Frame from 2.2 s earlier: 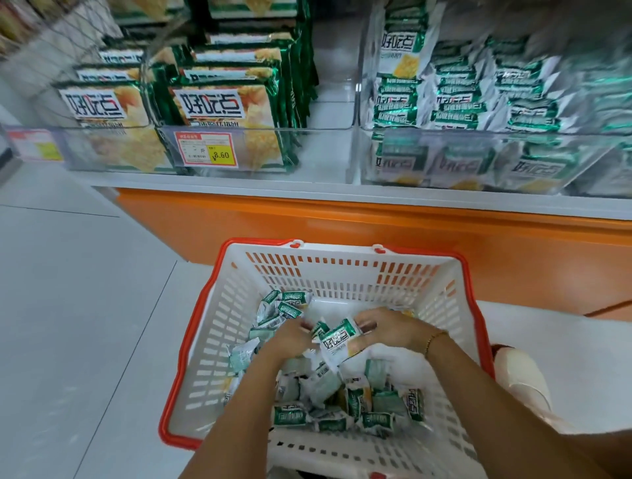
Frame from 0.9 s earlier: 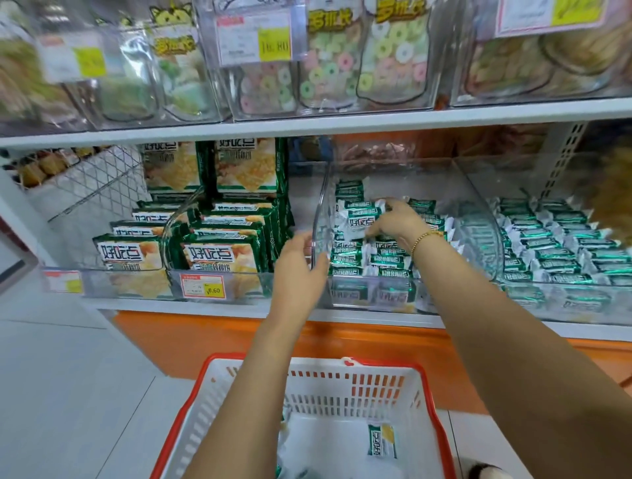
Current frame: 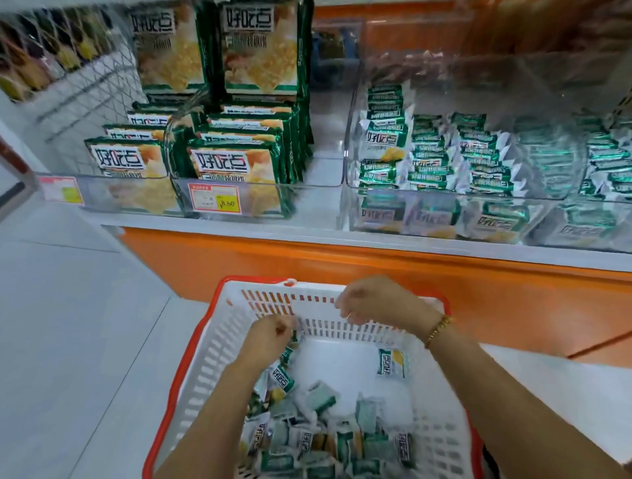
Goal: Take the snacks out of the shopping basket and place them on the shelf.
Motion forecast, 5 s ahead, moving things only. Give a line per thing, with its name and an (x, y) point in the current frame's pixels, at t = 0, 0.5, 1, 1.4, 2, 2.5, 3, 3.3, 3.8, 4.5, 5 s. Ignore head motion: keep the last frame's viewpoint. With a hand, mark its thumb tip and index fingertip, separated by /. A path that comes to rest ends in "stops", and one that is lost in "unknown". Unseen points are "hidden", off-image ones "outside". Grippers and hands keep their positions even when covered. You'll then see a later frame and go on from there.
small green-white biscuit packet: (318, 398) (315, 397) (327, 372) (345, 329) (409, 257) (424, 176) (387, 141) (381, 157) (381, 165) stops
small green-white biscuit packet: (280, 380) (282, 379) (289, 389) (312, 355) (380, 234) (417, 153) (384, 123) (384, 136) (384, 141) stops
small green-white biscuit packet: (392, 362) (392, 362) (392, 362) (392, 362) (392, 362) (392, 362) (392, 362) (392, 362) (392, 362) (383, 362) (374, 381)
small green-white biscuit packet: hidden hidden hidden hidden hidden hidden hidden hidden (289, 357) (284, 351) (296, 342)
left hand: (287, 326)/(290, 336) (275, 388)/(276, 367) (278, 382)/(277, 373) (316, 359)/(308, 363) (355, 236)/(378, 242) (398, 151)/(398, 143) (363, 161)/(356, 143) (370, 177)/(358, 136) (308, 245)/(311, 275) (274, 356)/(287, 339) (299, 348)/(296, 332)
right hand: (340, 304)/(339, 315) (336, 404)/(312, 371) (323, 378)/(331, 376) (339, 329)/(338, 323) (390, 266)/(410, 236) (399, 196)/(397, 142) (373, 156)/(415, 115) (379, 171)/(410, 132) (370, 198)/(404, 219) (386, 356)/(386, 347) (379, 378)/(381, 361)

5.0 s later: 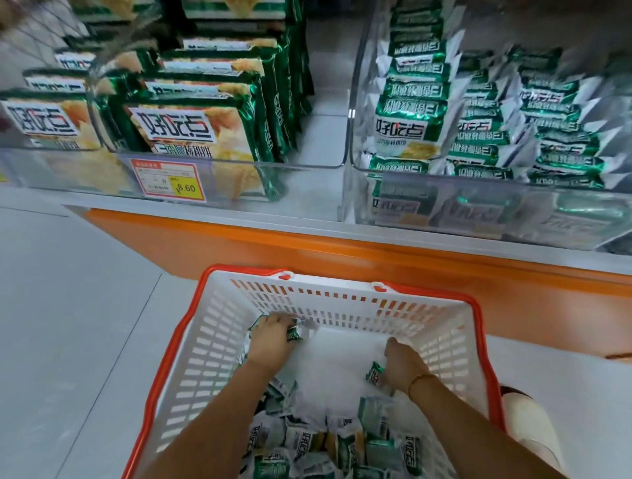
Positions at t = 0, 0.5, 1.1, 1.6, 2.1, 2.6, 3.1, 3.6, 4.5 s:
small green-white biscuit packet: (379, 374) (347, 360) (491, 296) (440, 108) (419, 135) (445, 139) (402, 154) stops
small green-white biscuit packet: (293, 331) (338, 336) (480, 252) (456, 62) (428, 107) (419, 109) (412, 110) stops
small green-white biscuit packet: hidden hidden hidden hidden hidden hidden outside (347, 452) (354, 372)
small green-white biscuit packet: hidden hidden hidden hidden hidden hidden hidden (285, 429) (298, 445)
left hand: (297, 338)/(295, 318) (340, 329)/(342, 327) (504, 230)/(424, 166) (369, 136)/(360, 115) (407, 155)/(407, 39) (427, 160)/(445, 85) (358, 258)/(356, 279) (289, 427)/(290, 403) (293, 444)/(288, 434)
right hand: (385, 373)/(388, 353) (347, 369)/(342, 327) (506, 350)/(458, 197) (441, 108)/(459, 91) (449, 153)/(470, 41) (434, 122)/(435, 125) (492, 165)/(478, 214) (364, 446)/(352, 418) (364, 368)/(360, 352)

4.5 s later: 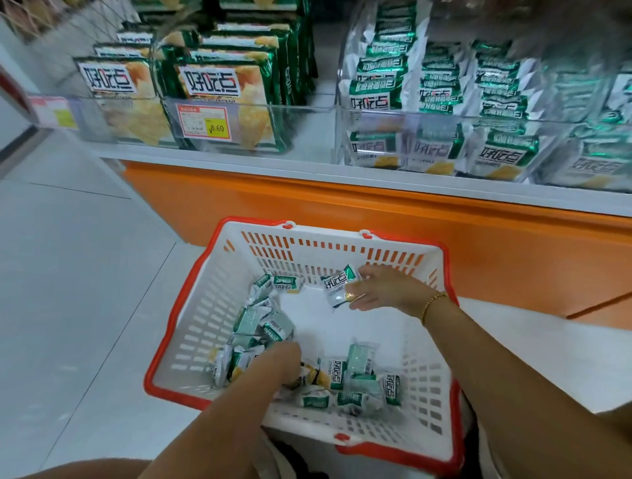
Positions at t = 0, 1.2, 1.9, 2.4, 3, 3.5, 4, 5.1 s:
small green-white biscuit packet: (341, 285) outside (451, 13) (449, 22) stops
small green-white biscuit packet: (293, 375) outside (455, 1) stops
small green-white biscuit packet: (333, 372) (333, 372) (333, 372) (333, 372) (333, 372) (332, 376) (346, 310) (442, 145)
small green-white biscuit packet: hidden hidden hidden hidden (306, 370) (305, 371) (315, 312) (449, 96)
left hand: (289, 372)/(285, 367) (424, 8)/(405, 22) (361, 29)/(355, 11) (345, 32)/(344, 31) (302, 328)/(306, 314) (296, 365)/(300, 357) (318, 319)/(313, 305) (413, 21)/(409, 87)
right hand: (350, 292)/(347, 284) (403, 54)/(400, 20) (440, 23)/(475, 5) outside (346, 347)/(343, 327) (339, 370)/(339, 353) (344, 314)/(350, 309) (422, 162)/(435, 95)

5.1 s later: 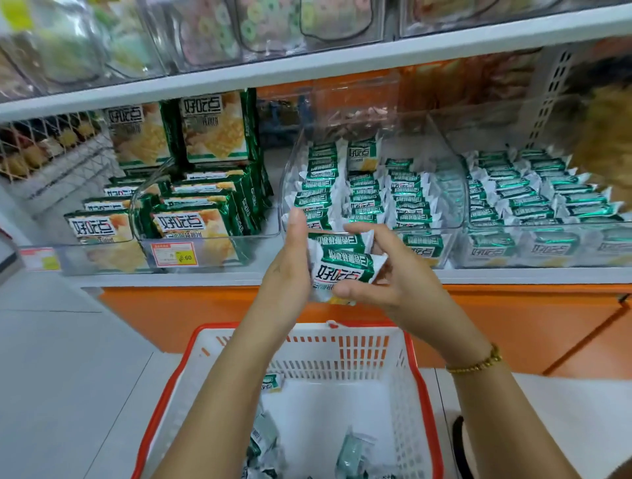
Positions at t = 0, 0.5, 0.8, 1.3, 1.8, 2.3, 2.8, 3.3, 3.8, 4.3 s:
small green-white biscuit packet: (345, 274) (369, 158) (363, 167) stops
small green-white biscuit packet: (339, 244) (366, 141) (362, 149) stops
small green-white biscuit packet: (354, 453) (354, 453) (354, 453) (354, 453) (354, 453) (347, 450) (331, 407) (326, 327) (356, 310) (353, 343)
small green-white biscuit packet: hidden hidden hidden hidden hidden (266, 429) (273, 431) (299, 354) (314, 329) (315, 321)
left hand: (299, 211)/(327, 220) (359, 202)/(337, 171) (358, 203)/(336, 172) (312, 225)/(312, 214) (291, 448)/(292, 412) (266, 446)/(265, 405) (279, 438)/(272, 418) (285, 327)/(320, 354) (329, 327)/(335, 334) (329, 330)/(330, 324)
right hand: (328, 292)/(339, 233) (360, 158)/(394, 155) (351, 173)/(378, 156) (366, 150)/(388, 161) (330, 421)/(337, 396) (351, 468)/(362, 436) (335, 419)/(337, 401) (334, 311)/(331, 322) (345, 328)/(361, 273) (351, 362)/(333, 312)

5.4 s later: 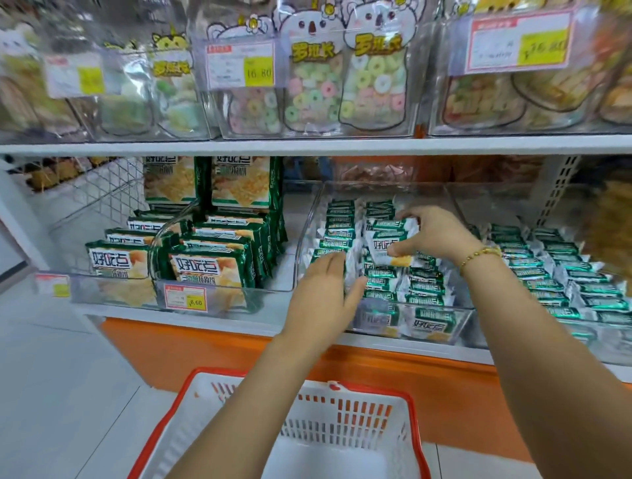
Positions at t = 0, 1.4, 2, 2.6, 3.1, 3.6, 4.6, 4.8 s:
small green-white biscuit packet: (390, 244) (379, 256) (379, 256) (379, 256) (379, 256) hidden hidden hidden
small green-white biscuit packet: (387, 226) hidden hidden (379, 236) (379, 236) hidden hidden hidden
small green-white biscuit packet: hidden outside outside (351, 382) (376, 347) (399, 253) (391, 271) (391, 271)
small green-white biscuit packet: hidden outside outside (326, 380) (346, 340) (402, 238) (388, 253) (387, 251)
left hand: (363, 274)/(345, 245) outside outside (314, 384)/(316, 365) (378, 326)/(372, 316) (358, 274)/(338, 253) (376, 272)/(384, 232) (364, 270)/(390, 229)
right hand: (384, 250)/(393, 217) outside outside (349, 394)/(338, 385) (376, 367)/(378, 303) (403, 270)/(396, 228) (390, 271)/(372, 233) (396, 213)/(399, 198)

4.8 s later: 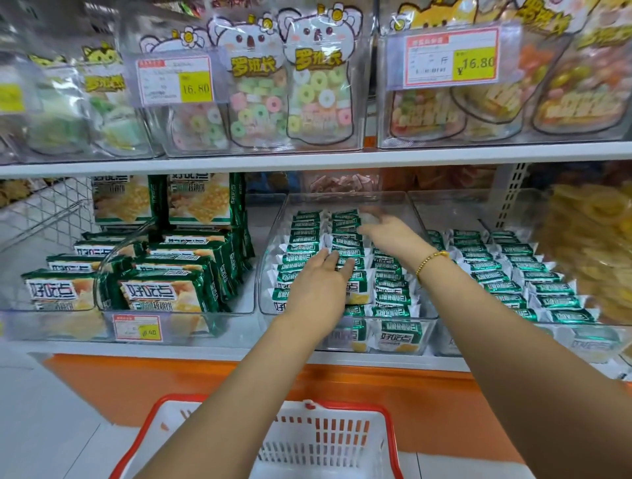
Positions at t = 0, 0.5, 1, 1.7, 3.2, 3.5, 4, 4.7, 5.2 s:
small green-white biscuit packet: outside outside outside outside (309, 398) (337, 352) (354, 282) (345, 304) (340, 308)
small green-white biscuit packet: hidden hidden hidden outside (300, 427) (333, 377) (352, 265) (343, 277) (340, 291)
left hand: (329, 285)/(353, 242) (330, 285)/(349, 243) (308, 360)/(300, 376) outside (303, 370)/(311, 376) (329, 326)/(333, 312) (321, 267)/(324, 257) (337, 277)/(325, 249) (293, 376)/(293, 379)
right hand: (358, 224)/(361, 209) (350, 229)/(352, 230) (335, 292)/(356, 318) outside (308, 411)/(315, 356) (334, 377)/(329, 330) (342, 288)/(364, 257) (344, 293)/(366, 259) (322, 347)/(309, 348)

